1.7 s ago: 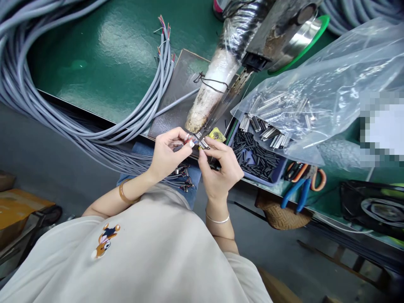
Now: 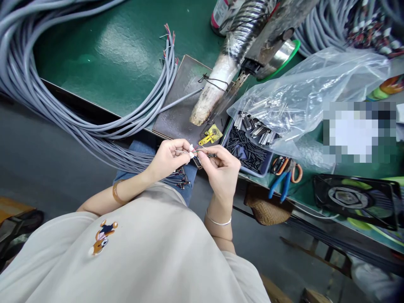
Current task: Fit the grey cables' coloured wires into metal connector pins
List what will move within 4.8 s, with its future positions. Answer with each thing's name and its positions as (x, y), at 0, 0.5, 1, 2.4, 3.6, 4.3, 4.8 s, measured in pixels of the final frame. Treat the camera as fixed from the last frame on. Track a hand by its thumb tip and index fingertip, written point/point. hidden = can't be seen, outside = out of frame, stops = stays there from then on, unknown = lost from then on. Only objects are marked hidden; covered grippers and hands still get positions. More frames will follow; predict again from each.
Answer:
metal multi-pin connector: (196, 162) (195, 164) (192, 165) (194, 155) (201, 150) (202, 137) (205, 135)
grey cable with coloured wires: (182, 151) (182, 152) (182, 151) (177, 149) (183, 150) (185, 142) (186, 137)
left hand: (196, 158)/(192, 156) (199, 155)/(192, 158) (202, 154)/(191, 159) (187, 151)/(180, 151) (200, 156)/(193, 154) (199, 144)/(193, 144) (200, 139)/(195, 140)
right hand: (199, 152)/(197, 154) (199, 153)/(197, 154) (203, 157)/(200, 152) (212, 162)/(215, 165) (204, 156)/(205, 158) (206, 149)/(207, 153) (207, 144)/(208, 147)

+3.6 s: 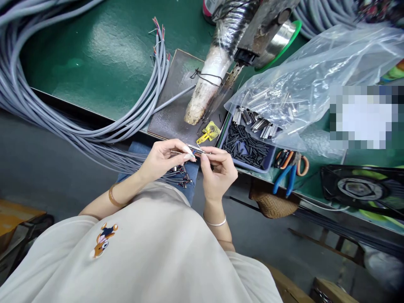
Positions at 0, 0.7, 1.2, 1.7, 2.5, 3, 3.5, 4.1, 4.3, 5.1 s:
metal multi-pin connector: (198, 151) (198, 136) (200, 134) (199, 136) (194, 139) (196, 133) (197, 132) (197, 132) (199, 132) (197, 144)
grey cable with coloured wires: (178, 151) (181, 143) (182, 138) (181, 140) (177, 145) (179, 137) (180, 135) (180, 136) (180, 135) (180, 147)
left hand: (195, 157)/(189, 155) (195, 144)/(189, 145) (196, 139)/(190, 140) (195, 143)/(189, 143) (193, 148)/(187, 146) (193, 139)/(187, 139) (198, 136)/(188, 138) (198, 136)/(187, 138) (199, 134)/(189, 138) (196, 151)/(192, 147)
right hand: (202, 156)/(203, 158) (203, 149)/(204, 152) (204, 143)/(205, 147) (203, 147)/(203, 150) (219, 148)/(219, 146) (201, 144)/(201, 147) (201, 142)/(202, 144) (201, 142)/(202, 145) (201, 140)/(201, 143) (211, 146)/(212, 147)

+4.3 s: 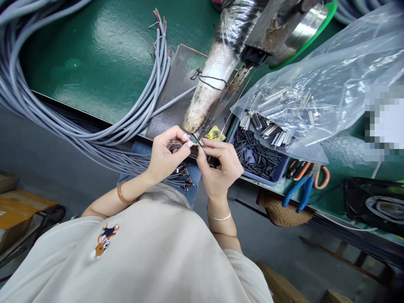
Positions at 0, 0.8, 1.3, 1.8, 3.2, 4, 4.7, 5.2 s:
metal multi-pin connector: (198, 140) (195, 153) (193, 158) (191, 151) (195, 141) (194, 141) (201, 164) (194, 164)
grey cable with coloured wires: (177, 143) (176, 157) (173, 160) (172, 155) (176, 145) (177, 145) (177, 162) (175, 169)
left hand: (197, 143)/(187, 146) (193, 162)/(190, 157) (194, 168)/(184, 162) (192, 161)/(183, 157) (193, 146)/(186, 148) (193, 147)/(185, 148) (192, 172)/(187, 159) (190, 172)/(187, 173)
right hand: (200, 149)/(200, 152) (211, 156)/(211, 157) (223, 162)/(217, 167) (200, 160)/(200, 163) (200, 152)/(199, 157) (198, 154)/(196, 159) (205, 162)/(208, 166) (202, 159)/(204, 162)

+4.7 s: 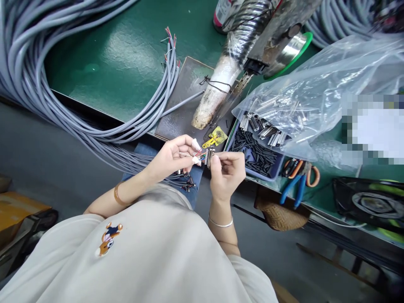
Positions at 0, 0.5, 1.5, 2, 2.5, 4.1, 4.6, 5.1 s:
metal multi-pin connector: (209, 157) (202, 158) (202, 144) (203, 138) (205, 138) (200, 158) (180, 164) (191, 166)
grey cable with coloured wires: (188, 155) (184, 162) (184, 146) (185, 140) (186, 139) (183, 157) (161, 163) (170, 163)
left hand: (202, 163)/(197, 152) (199, 165)/(196, 166) (202, 150)/(192, 148) (201, 143)/(194, 142) (202, 142)/(195, 142) (197, 165)/(192, 163) (164, 168)/(170, 162) (176, 169)/(175, 165)
right hand: (212, 156)/(215, 160) (210, 152)/(212, 156) (210, 155)/(211, 157) (207, 149)/(207, 152) (206, 150)/(206, 152) (236, 168)/(227, 167) (248, 157)/(251, 160) (250, 157)/(249, 155)

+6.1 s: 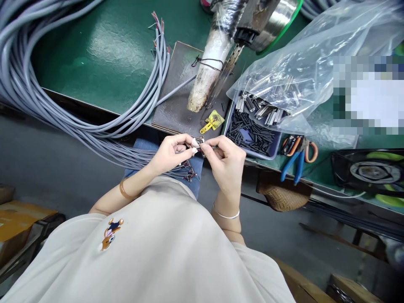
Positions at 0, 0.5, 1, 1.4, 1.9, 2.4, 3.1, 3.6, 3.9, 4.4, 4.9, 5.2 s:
metal multi-pin connector: (200, 143) (204, 147) (201, 148) (204, 142) (200, 136) (200, 132) (202, 122) (202, 120) (202, 118) (202, 119) (202, 117) (200, 122)
grey cable with coloured wires: (183, 147) (184, 148) (182, 148) (184, 147) (183, 148) (180, 136) (182, 128) (182, 127) (182, 127) (182, 128) (182, 126) (183, 131)
left hand: (199, 154)/(195, 149) (195, 154)/(193, 148) (196, 155)/(192, 149) (195, 151)/(193, 143) (200, 150)/(196, 152) (198, 138)/(188, 140) (195, 126)/(193, 128) (196, 125)/(193, 127) (195, 124)/(193, 127) (195, 126)/(194, 129) (195, 123)/(195, 127) (194, 127)/(194, 132)
right hand: (201, 143)/(202, 150) (210, 139)/(208, 147) (202, 139)/(204, 150) (204, 142)/(207, 134) (204, 139)/(201, 134) (214, 140)/(217, 140) (204, 131)/(208, 136) (204, 129)/(206, 134) (204, 126)/(204, 130) (203, 129)/(204, 134) (201, 126)/(201, 128) (202, 132)/(201, 137)

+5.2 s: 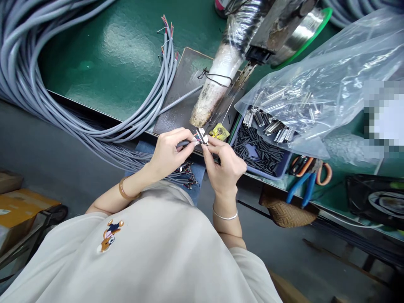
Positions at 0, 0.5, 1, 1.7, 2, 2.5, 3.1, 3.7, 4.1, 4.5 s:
metal multi-pin connector: (202, 136) (202, 141) (199, 150) (193, 158) (192, 163) hidden hidden hidden hidden hidden
grey cable with coloured wires: (184, 144) (184, 148) (185, 154) (180, 161) (177, 165) hidden hidden hidden hidden hidden
grey cable with coloured wires: hidden hidden hidden hidden hidden (156, 98) (190, 173) (183, 159) stops
left hand: (195, 142)/(195, 146) (195, 147)/(195, 151) (192, 157)/(198, 154) (187, 159)/(187, 162) (184, 161)/(185, 165) (169, 109)/(162, 101) (177, 180)/(181, 175) (198, 164)/(197, 162) stops
right hand: (203, 147)/(202, 152) (204, 152)/(202, 156) (208, 153)/(210, 157) (200, 160)/(201, 164) (198, 162)/(200, 165) (273, 243)/(246, 205) (214, 162)/(213, 164) (213, 159)/(208, 160) (209, 162)/(207, 162) (208, 159)/(205, 160)

